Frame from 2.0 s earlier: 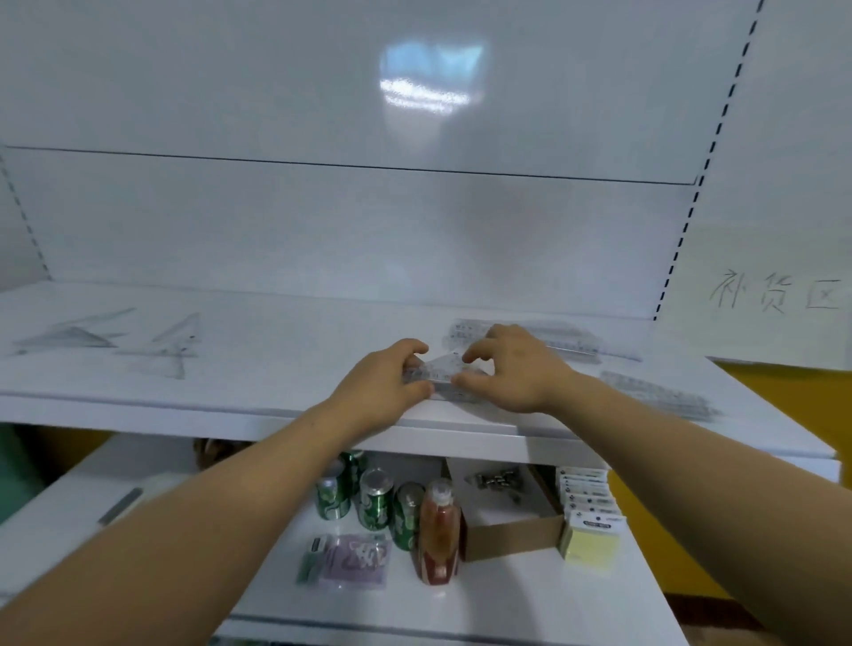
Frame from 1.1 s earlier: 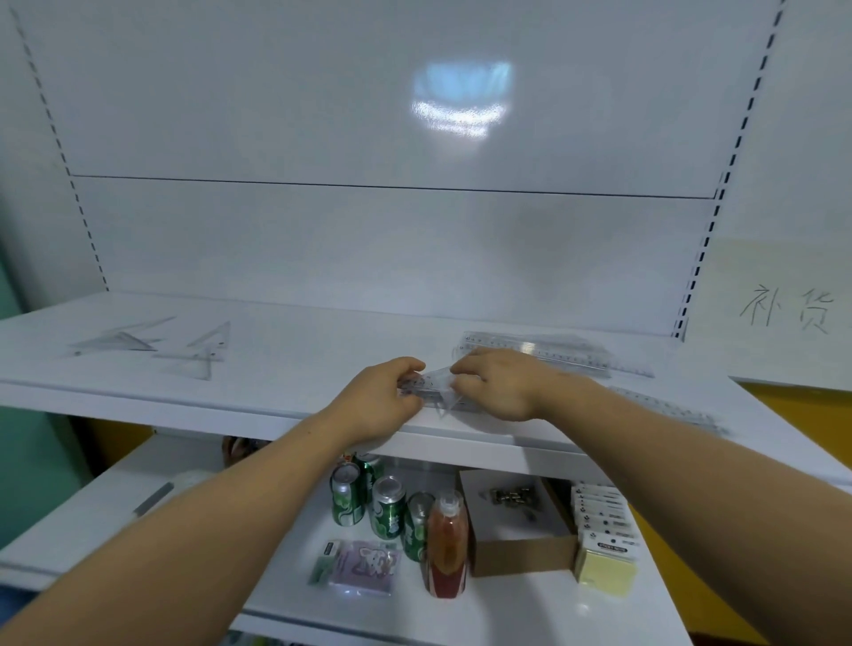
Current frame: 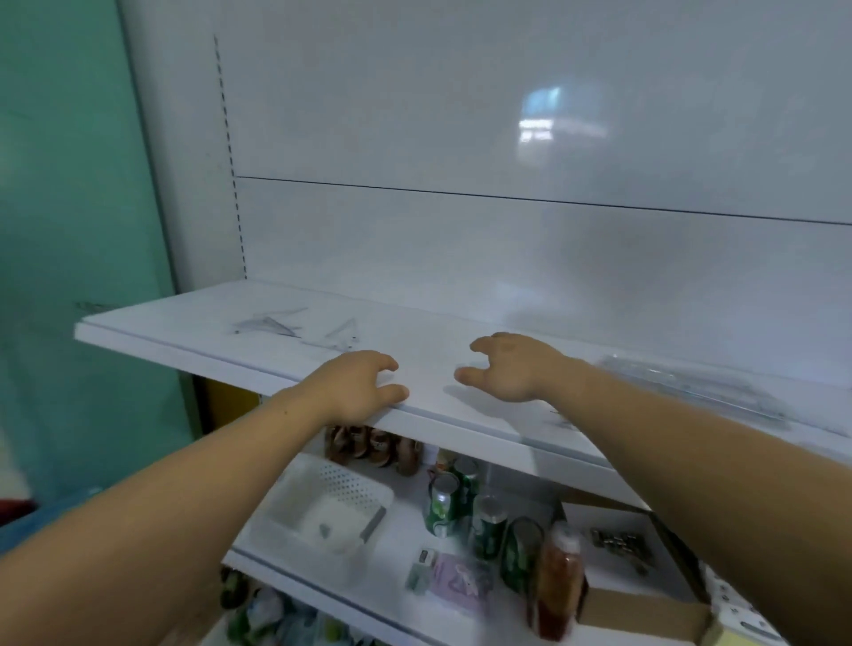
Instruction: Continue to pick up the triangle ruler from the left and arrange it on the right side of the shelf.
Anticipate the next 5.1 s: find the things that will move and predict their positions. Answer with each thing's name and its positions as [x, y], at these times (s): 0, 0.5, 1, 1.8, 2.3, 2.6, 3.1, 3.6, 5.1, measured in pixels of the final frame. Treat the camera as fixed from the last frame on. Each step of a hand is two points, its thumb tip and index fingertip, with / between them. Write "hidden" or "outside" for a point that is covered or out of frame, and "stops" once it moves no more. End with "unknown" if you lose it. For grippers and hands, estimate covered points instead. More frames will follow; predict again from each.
clear long triangle ruler: [266, 325] [266, 325] [256, 329] [221, 292] [229, 288] [288, 302] [486, 375] [504, 369] outside
clear isosceles triangle ruler: hidden hidden [293, 323] [287, 291] [288, 273] [339, 300] [596, 389] [592, 397] [625, 408]
left hand: [409, 384]/[398, 359] [234, 340]/[236, 321] [245, 329]/[242, 318] [188, 293]/[197, 279] [222, 297]/[205, 268] [280, 312]/[276, 275] [476, 374]/[471, 341] [493, 370]/[477, 344] outside/[812, 442]
right hand: [452, 369]/[470, 339] [290, 342]/[323, 327] [294, 339]/[316, 327] [301, 299]/[313, 258] [304, 281]/[323, 256] [353, 320]/[378, 290] [615, 414]/[641, 384] [613, 409]/[619, 390] outside

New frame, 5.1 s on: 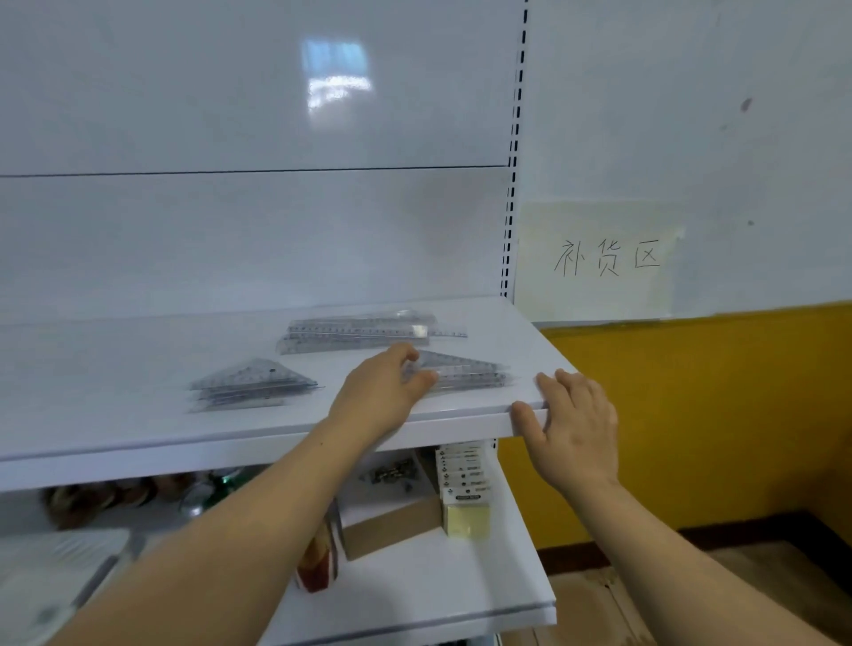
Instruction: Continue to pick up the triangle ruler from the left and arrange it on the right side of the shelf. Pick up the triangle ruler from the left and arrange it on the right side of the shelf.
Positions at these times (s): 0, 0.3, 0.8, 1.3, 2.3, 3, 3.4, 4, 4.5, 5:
clear long triangle ruler: hidden hidden hidden hidden outside outside outside outside outside [155, 365]
clear plastic triangle ruler: hidden hidden hidden hidden outside outside outside outside outside [311, 402]
left hand: [436, 368]/[418, 352] [437, 375]/[410, 334] [155, 391]/[151, 348] outside outside outside outside outside outside [133, 377]/[157, 326]
right hand: [518, 400]/[540, 382] [518, 389]/[540, 379] [215, 353]/[269, 315] outside outside outside outside outside outside [308, 429]/[350, 367]

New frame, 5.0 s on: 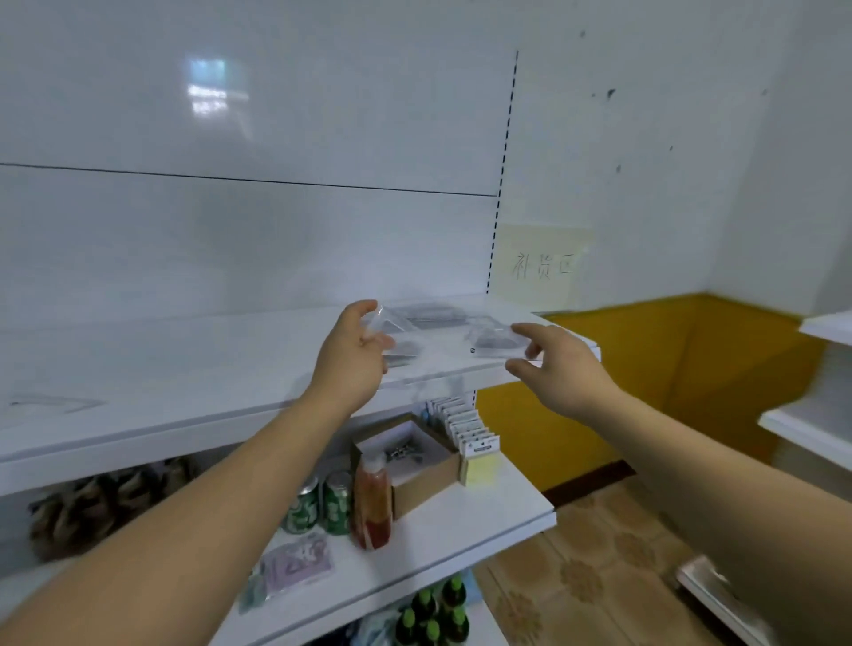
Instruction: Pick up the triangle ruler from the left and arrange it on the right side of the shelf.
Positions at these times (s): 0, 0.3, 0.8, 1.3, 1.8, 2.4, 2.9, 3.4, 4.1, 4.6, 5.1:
clear long triangle ruler: [386, 322] [447, 308] [475, 294] [504, 313] [509, 329] [508, 330] [508, 330] hidden hidden hidden hidden
clear plastic triangle ruler: [493, 340] [515, 329] [497, 333] hidden hidden [533, 325] [563, 341] [552, 328] [487, 333] hidden hidden
left hand: [369, 332]/[375, 296] [428, 314]/[427, 285] [467, 292]/[454, 261] [499, 319]/[485, 295] [507, 338]/[483, 318] [503, 335]/[480, 310] [503, 356]/[454, 337] [501, 356]/[453, 339] [502, 355]/[452, 337] [484, 356]/[442, 337] [240, 386]/[191, 350]
right hand: [506, 352]/[512, 317] [529, 334]/[533, 305] [509, 329]/[502, 317] [553, 348]/[550, 336] [554, 344]/[552, 342] [537, 328]/[543, 332] [567, 350]/[552, 335] [560, 323]/[540, 307] [493, 345]/[474, 314] [471, 329]/[448, 305] [265, 347]/[255, 312]

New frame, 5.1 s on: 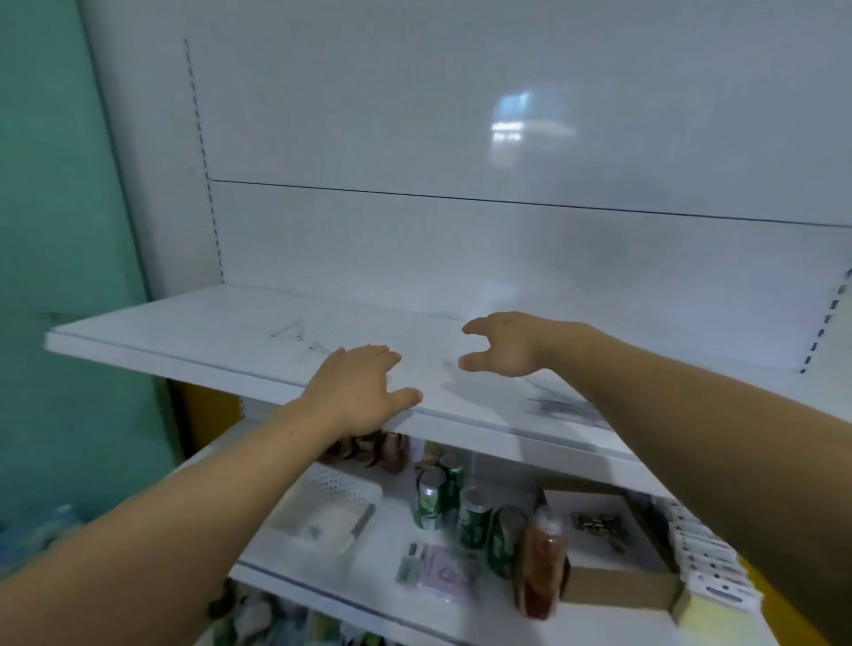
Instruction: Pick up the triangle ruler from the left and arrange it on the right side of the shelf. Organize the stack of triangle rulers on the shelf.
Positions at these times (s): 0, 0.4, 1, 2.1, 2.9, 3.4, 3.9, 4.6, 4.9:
clear long triangle ruler: hidden hidden [271, 328] [226, 348] [232, 353] [237, 356] [235, 362] [236, 337] [314, 350]
clear isosceles triangle ruler: hidden hidden [299, 338] [274, 363] [285, 366] [278, 366] [273, 364] [306, 338] [382, 354]
left hand: [423, 387]/[402, 343] [269, 366]/[255, 340] [265, 342]/[268, 343] [206, 349]/[224, 342] [210, 356]/[231, 331] [213, 359]/[230, 343] [206, 360]/[232, 342] [219, 345]/[240, 316] [294, 347]/[317, 325]
right hand: [455, 359]/[462, 324] [300, 350]/[320, 326] [301, 341]/[294, 341] [262, 381]/[283, 358] [263, 370]/[289, 369] [278, 376]/[291, 376] [278, 370]/[288, 362] [305, 348]/[334, 328] [389, 360]/[418, 353]

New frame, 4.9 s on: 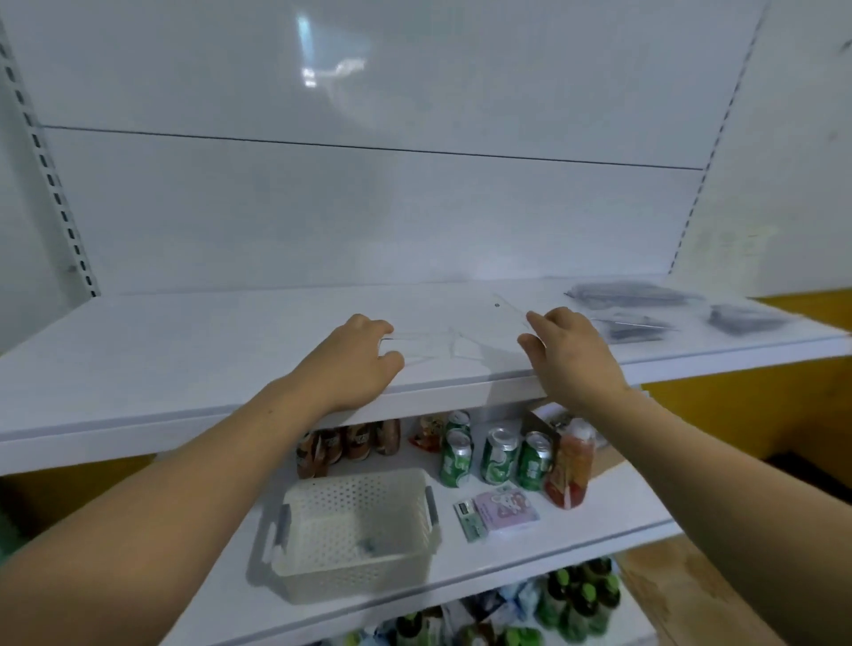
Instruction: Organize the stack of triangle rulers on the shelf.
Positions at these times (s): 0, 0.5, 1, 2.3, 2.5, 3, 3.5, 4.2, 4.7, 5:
clear long triangle ruler: [415, 345] [575, 329] [588, 328] [751, 315] [748, 313] [742, 312] hidden hidden hidden hidden
clear isosceles triangle ruler: [495, 328] [652, 310] [637, 315] [642, 317] [642, 317] [642, 317] [642, 317] hidden hidden hidden
left hand: [401, 347]/[394, 316] [570, 330]/[546, 305] [592, 332]/[559, 300] [764, 353]/[716, 321] [753, 354]/[713, 321] [757, 350]/[708, 320] [754, 317]/[720, 301] [745, 326]/[714, 302] [766, 329]/[719, 294] [762, 330]/[725, 308]
right hand: [525, 331]/[532, 318] [674, 313]/[671, 307] [655, 313]/[646, 304] [788, 306]/[766, 301] [787, 309]/[765, 315] [769, 312]/[749, 311] [779, 315]/[754, 300] [781, 326]/[758, 303] [781, 320]/[760, 311] [780, 327]/[756, 304]

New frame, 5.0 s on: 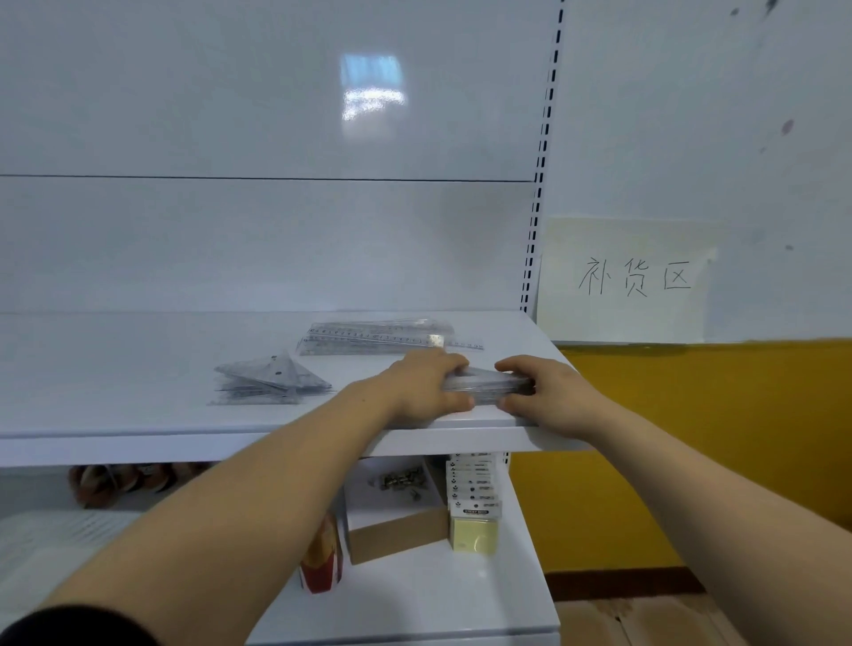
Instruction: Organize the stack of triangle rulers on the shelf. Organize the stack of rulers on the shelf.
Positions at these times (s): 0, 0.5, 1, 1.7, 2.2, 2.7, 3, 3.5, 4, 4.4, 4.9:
stack of long triangle rulers: [479, 385] [486, 386] [489, 386] [489, 385] [485, 385] [469, 384] [467, 384] [454, 385] stops
left hand: [475, 399]/[466, 363] [485, 401]/[464, 380] [490, 392]/[477, 374] [493, 391]/[470, 377] [488, 399]/[469, 341] [444, 397]/[428, 353] [447, 399]/[421, 348] [304, 386]/[280, 332] [241, 394]/[227, 330] [251, 393]/[252, 346] [243, 374]/[252, 347]
right hand: [498, 398]/[494, 360] [511, 378]/[501, 386] [512, 379]/[502, 380] [507, 381]/[503, 384] [507, 386]/[505, 386] [508, 388]/[507, 391] [502, 395]/[507, 367] [382, 352]/[403, 314] [248, 395]/[292, 341] [269, 375]/[292, 351] [295, 353]/[296, 349]

